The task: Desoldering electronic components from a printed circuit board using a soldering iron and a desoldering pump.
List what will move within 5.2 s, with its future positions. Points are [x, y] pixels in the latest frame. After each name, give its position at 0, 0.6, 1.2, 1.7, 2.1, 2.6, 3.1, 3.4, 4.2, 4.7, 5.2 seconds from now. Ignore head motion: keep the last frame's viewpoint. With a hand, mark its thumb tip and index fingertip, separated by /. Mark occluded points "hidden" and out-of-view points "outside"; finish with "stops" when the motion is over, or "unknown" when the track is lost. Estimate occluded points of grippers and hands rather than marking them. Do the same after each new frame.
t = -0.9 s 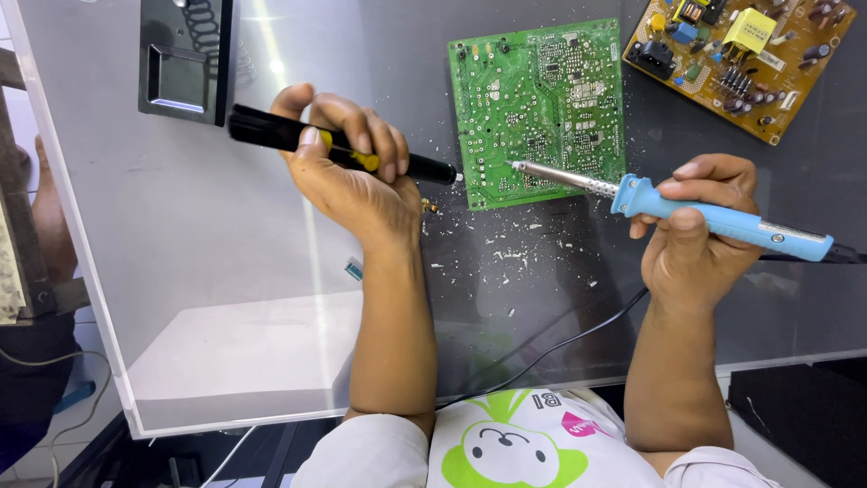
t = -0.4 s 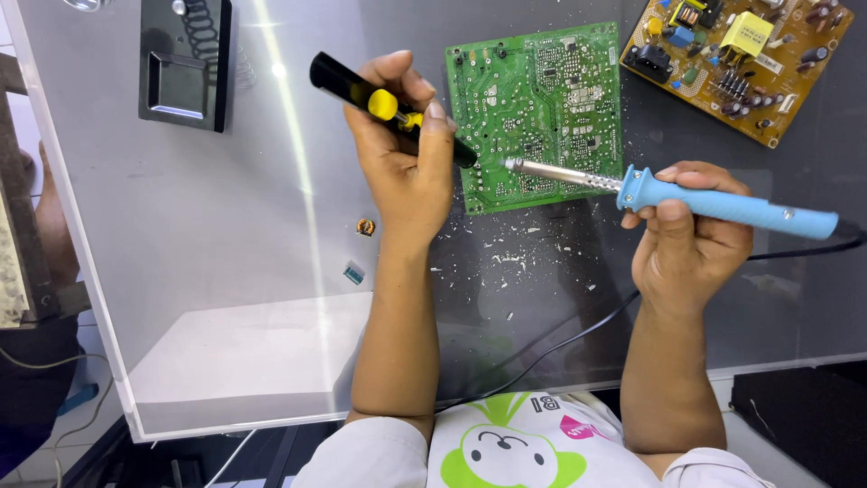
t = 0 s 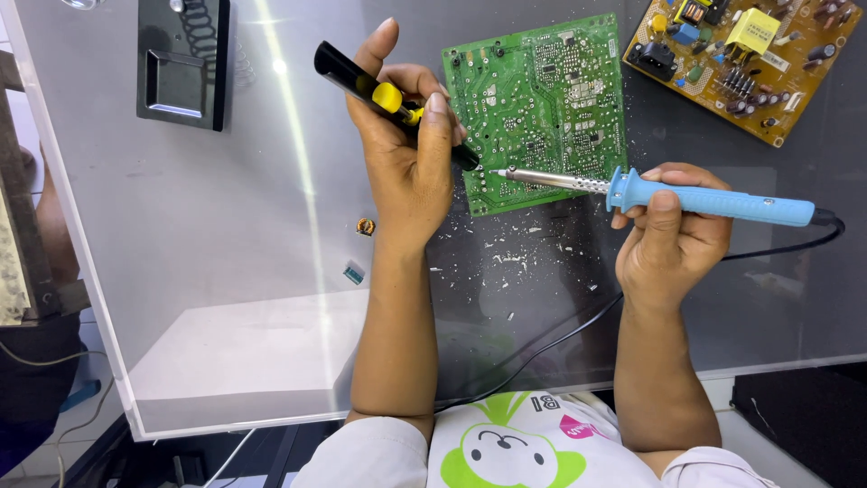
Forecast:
black and yellow desoldering pump: [401, 110] [402, 110] [402, 110] [398, 108] [406, 109] [421, 112] [445, 126] [345, 166] [296, 181] [330, 151] [347, 96]
blue soldering iron: [658, 195] [657, 196] [656, 197] [654, 206] [647, 221] [647, 225] [693, 212] [674, 206] [589, 157] [648, 176] [680, 89]
green circuit board: [535, 115] [533, 114] [533, 114] [533, 114] [533, 114] [533, 114] [539, 114] [537, 114] [503, 88] stops
left hand: [435, 96]/[387, 33] [438, 96]/[384, 31] [438, 97]/[386, 30] [434, 97]/[380, 29] [442, 98]/[388, 31] [457, 101]/[407, 33] [483, 123]/[466, 64] [267, 163]/[363, 187] [193, 195]/[301, 118] [295, 134]/[264, 92] [370, 77]/[316, 31]
right hand: [664, 192]/[669, 182] [666, 190]/[668, 182] [659, 190]/[666, 186] [644, 199]/[660, 194] [637, 218]/[650, 212] [635, 221]/[650, 216] [716, 210]/[712, 201] [706, 207]/[693, 197] [624, 159]/[612, 149] [680, 181]/[668, 167] [714, 88]/[702, 84]

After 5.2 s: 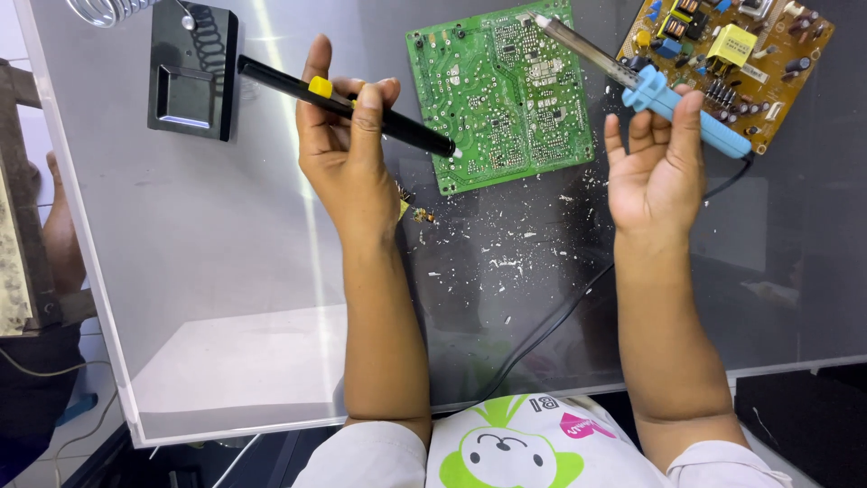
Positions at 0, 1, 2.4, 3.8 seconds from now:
black and yellow desoldering pump: [348, 108] [379, 112] [442, 82] [445, 80]
blue soldering iron: [662, 100] [820, 35] [754, 158] [744, 150]
left hand: [369, 90]/[319, 49] [380, 88]/[323, 68] [483, 81]/[463, 40] [487, 80]/[470, 40]
right hand: [694, 99]/[684, 96] outside/[847, 20] [785, 133]/[773, 147] [767, 119]/[760, 141]

